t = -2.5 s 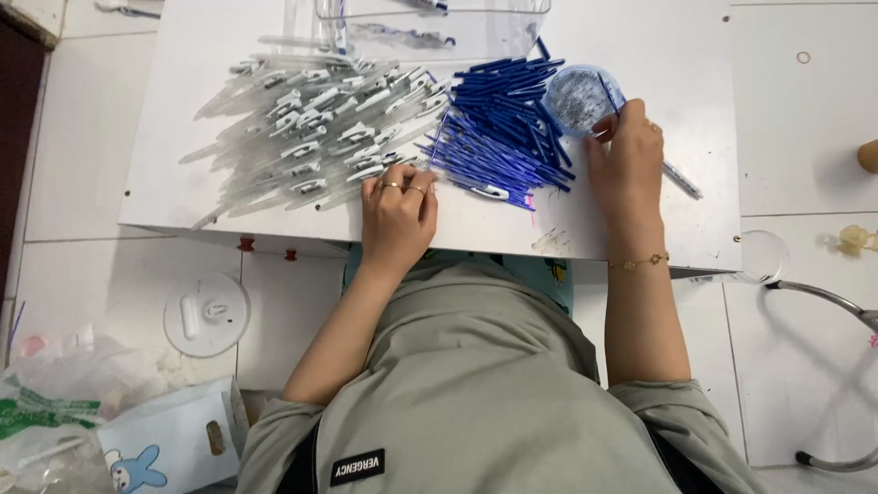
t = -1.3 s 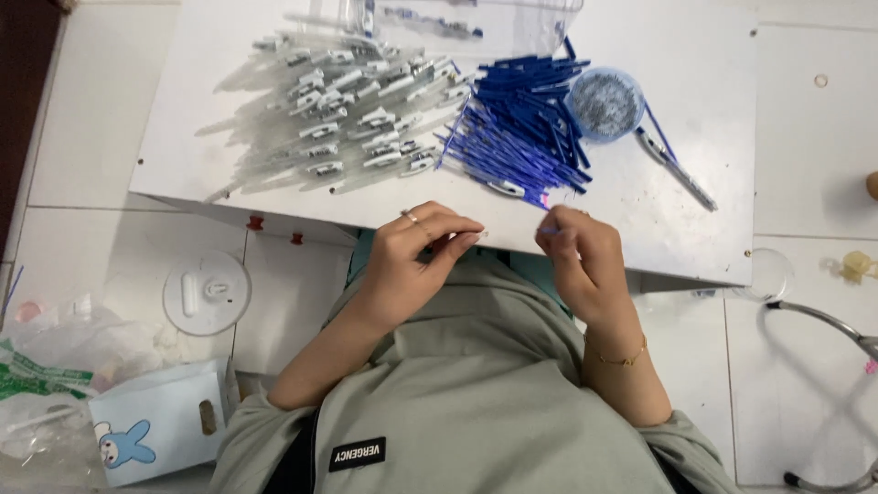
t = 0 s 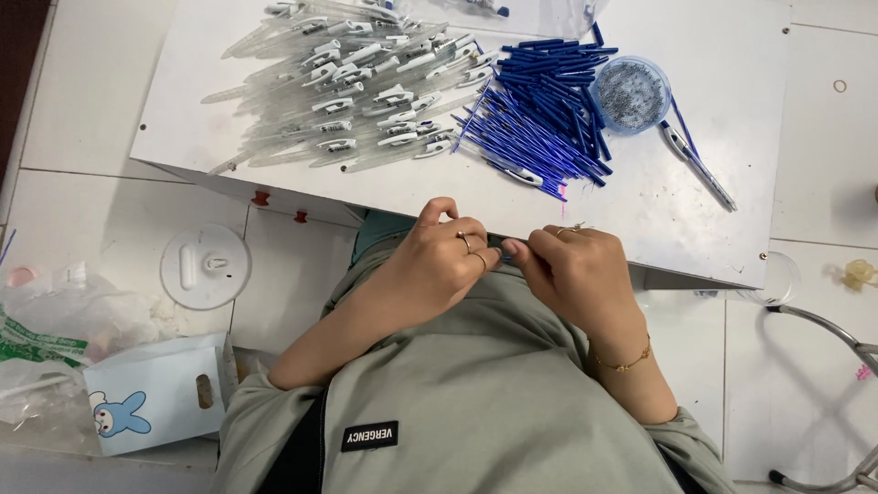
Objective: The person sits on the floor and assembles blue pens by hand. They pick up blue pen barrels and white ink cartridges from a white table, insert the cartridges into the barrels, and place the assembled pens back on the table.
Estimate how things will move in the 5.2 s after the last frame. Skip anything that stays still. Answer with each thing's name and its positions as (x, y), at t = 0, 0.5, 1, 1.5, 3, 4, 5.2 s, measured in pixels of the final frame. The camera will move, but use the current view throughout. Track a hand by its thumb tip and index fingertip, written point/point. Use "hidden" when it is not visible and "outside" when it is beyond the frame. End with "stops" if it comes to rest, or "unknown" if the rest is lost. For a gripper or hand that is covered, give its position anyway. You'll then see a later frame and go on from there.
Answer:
thin blue ink refill: hidden (483, 186) (484, 183) (524, 203) (521, 202) hidden (505, 200)
dark blue pen tube: hidden hidden (566, 183) (602, 182) (607, 188) (570, 182) (574, 208)
left hand: (495, 255)/(489, 264) (449, 199)/(450, 195) (443, 194)/(449, 190) (464, 209)/(474, 208) (465, 203)/(477, 201) (289, 150)/(301, 136) (374, 178)/(377, 188)
right hand: (519, 240)/(543, 271) (575, 141)/(590, 134) (562, 193)/(562, 185) (602, 184)/(600, 176) (601, 192)/(601, 188) (589, 175)/(568, 179) (601, 195)/(573, 206)

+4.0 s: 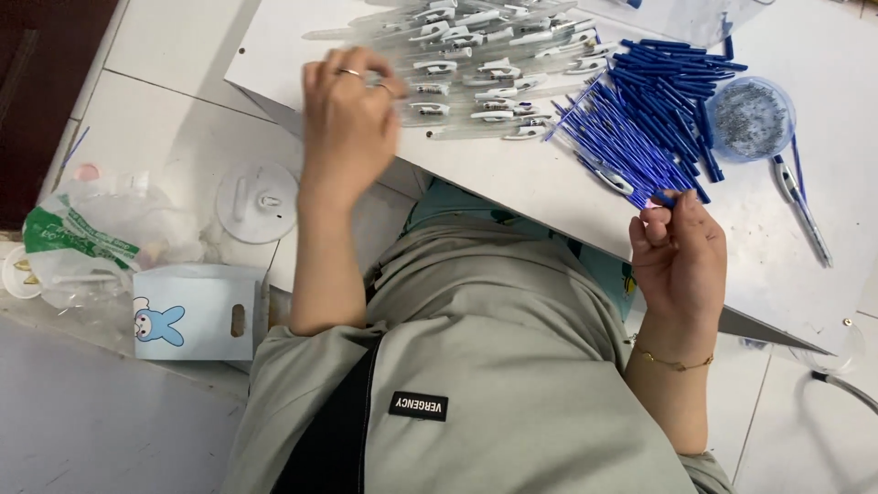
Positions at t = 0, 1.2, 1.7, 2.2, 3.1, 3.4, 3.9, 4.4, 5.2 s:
dark blue pen tube: (665, 200) (675, 229) (661, 250) hidden hidden hidden hidden hidden hidden
clear pen barrel with white clip: hidden (488, 167) (587, 234) (643, 261) hidden hidden hidden hidden hidden
left hand: (387, 105)/(403, 93) (478, 152)/(481, 163) (590, 223)/(581, 229) (639, 256)/(629, 250) unknown
right hand: (690, 198)/(664, 197) (712, 222)/(673, 227) (677, 248)/(652, 212) (755, 288)/(708, 225) (684, 211)/(672, 198) (656, 204)/(656, 187) (618, 188)/(634, 176) (671, 168)/(669, 169) (874, 216)/(850, 223)

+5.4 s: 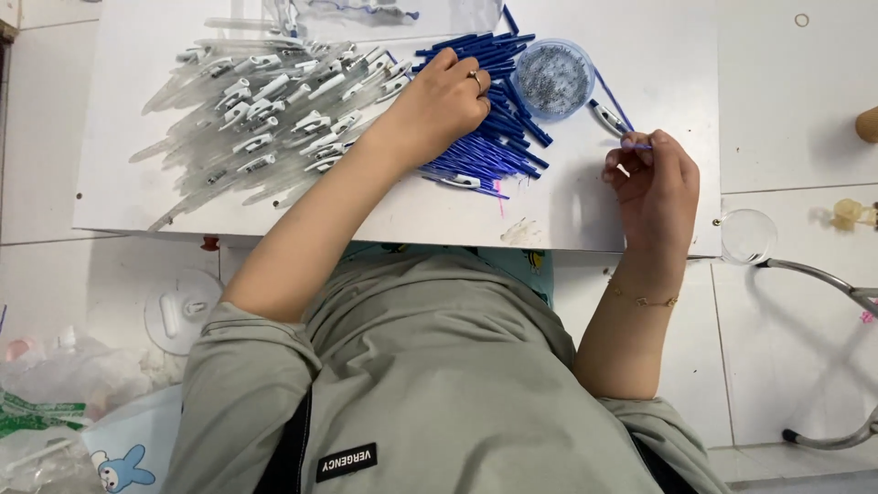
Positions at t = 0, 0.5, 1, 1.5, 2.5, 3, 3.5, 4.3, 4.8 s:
thin blue ink refill: (635, 145) (633, 134) hidden hidden (439, 265) (445, 262) (448, 263) (477, 254) (500, 242)
dark blue pen tube: hidden (450, 170) (429, 229) (432, 251) (402, 238) (401, 250) (413, 258) (426, 259) (437, 260)
left hand: (454, 95)/(462, 110) (450, 180)/(454, 159) (428, 236)/(433, 229) (430, 250)/(435, 245) (406, 241)/(415, 244) (410, 255)/(408, 250) (424, 265)/(420, 256) (452, 260)/(453, 247) (459, 254)/(469, 257)
right hand: (655, 136)/(635, 153) (659, 141)/(642, 161) (522, 205)/(495, 208) (486, 234)/(468, 244) (445, 264)/(429, 264) (456, 255)/(435, 255) (451, 257)/(433, 258) (454, 342)/(450, 224) (453, 346)/(439, 231)

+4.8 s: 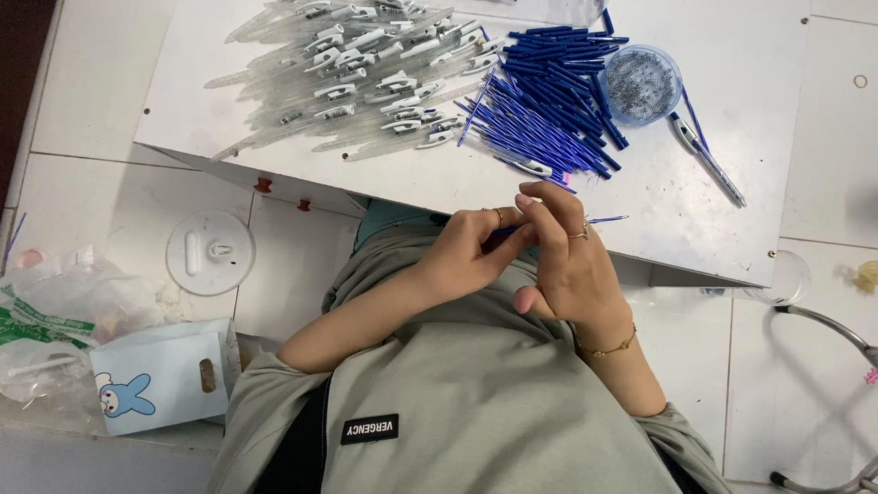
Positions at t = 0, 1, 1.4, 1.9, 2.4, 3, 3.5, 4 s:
thin blue ink refill: (579, 222) (547, 154) (509, 136) (518, 141) (524, 157) (531, 177) (536, 181) (541, 182)
dark blue pen tube: (505, 232) (510, 191) (481, 168) (484, 171) (489, 185) (497, 189) stops
left hand: (531, 228)/(536, 235) (510, 202)/(525, 204) (481, 178)/(496, 182) (482, 184)/(498, 182) (487, 190)/(499, 188) (493, 197)/(507, 187) (498, 200)/(513, 189) (500, 201)/(513, 190)
right hand: (516, 315)/(521, 200) (666, 124)/(665, 101) (664, 91)/(645, 79) (656, 96)/(653, 84) (697, 87)/(688, 88) (621, 150)/(632, 132) (619, 150)/(641, 137) (607, 163)/(617, 154)

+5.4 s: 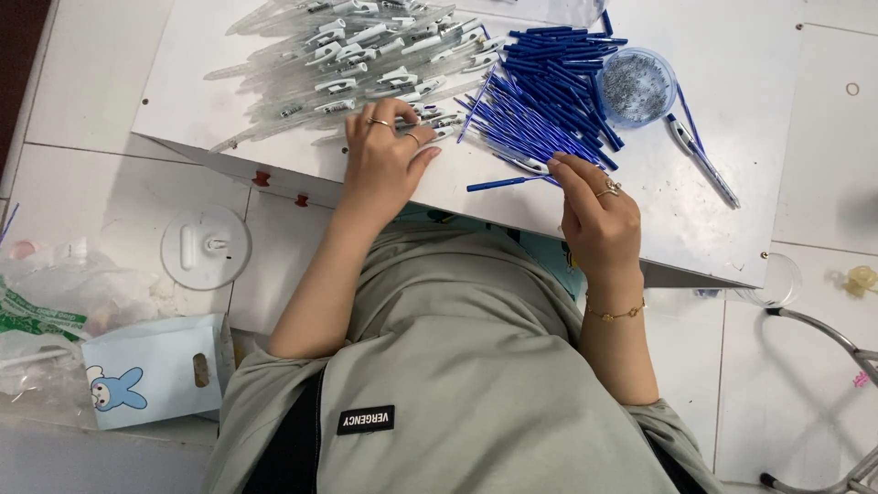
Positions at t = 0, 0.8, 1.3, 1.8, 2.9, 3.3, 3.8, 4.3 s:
thin blue ink refill: (540, 177) (548, 176) (592, 192) (456, 314) (511, 351) (549, 311) (542, 285) (522, 238)
dark blue pen tube: (495, 184) (506, 185) (555, 203) (413, 378) (516, 441) (600, 388) (610, 331) (602, 258)
clear pen barrel with white clip: (520, 162) (520, 165) (487, 170) (483, 182) (491, 224) (472, 225) (446, 229) (414, 210)
left hand: (434, 147)/(428, 139) (510, 150)/(516, 151) (485, 159)/(484, 156) (480, 185)/(507, 183) (505, 245)/(521, 246) (502, 231)/(508, 234) (524, 275)/(504, 232) (496, 240)/(478, 206)
right hand: (570, 177)/(551, 169) (588, 173)/(565, 166) (621, 175)/(598, 172) (466, 297)/(449, 289) (493, 312)/(495, 316) (521, 286)/(529, 278) (522, 281)/(518, 250) (640, 277)/(641, 246)

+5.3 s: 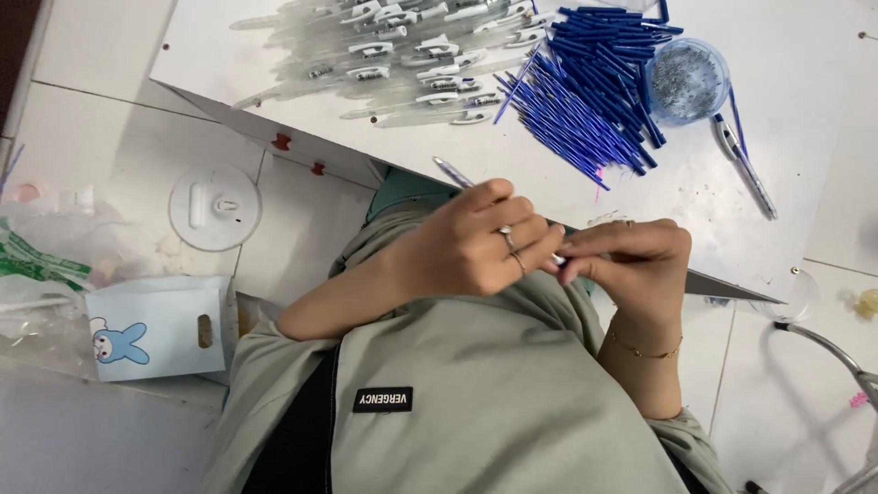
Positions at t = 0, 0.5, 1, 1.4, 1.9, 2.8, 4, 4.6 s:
thin blue ink refill: (517, 84) (517, 84) (517, 84) (517, 84) hidden hidden (603, 237) (657, 215)
right hand: (550, 272)/(562, 249) (664, 175)/(653, 192) (688, 186)/(683, 200) (551, 142)/(535, 141) (537, 92)/(524, 100) (692, 96)/(693, 85) (552, 201)/(555, 213) (777, 211)/(694, 243)

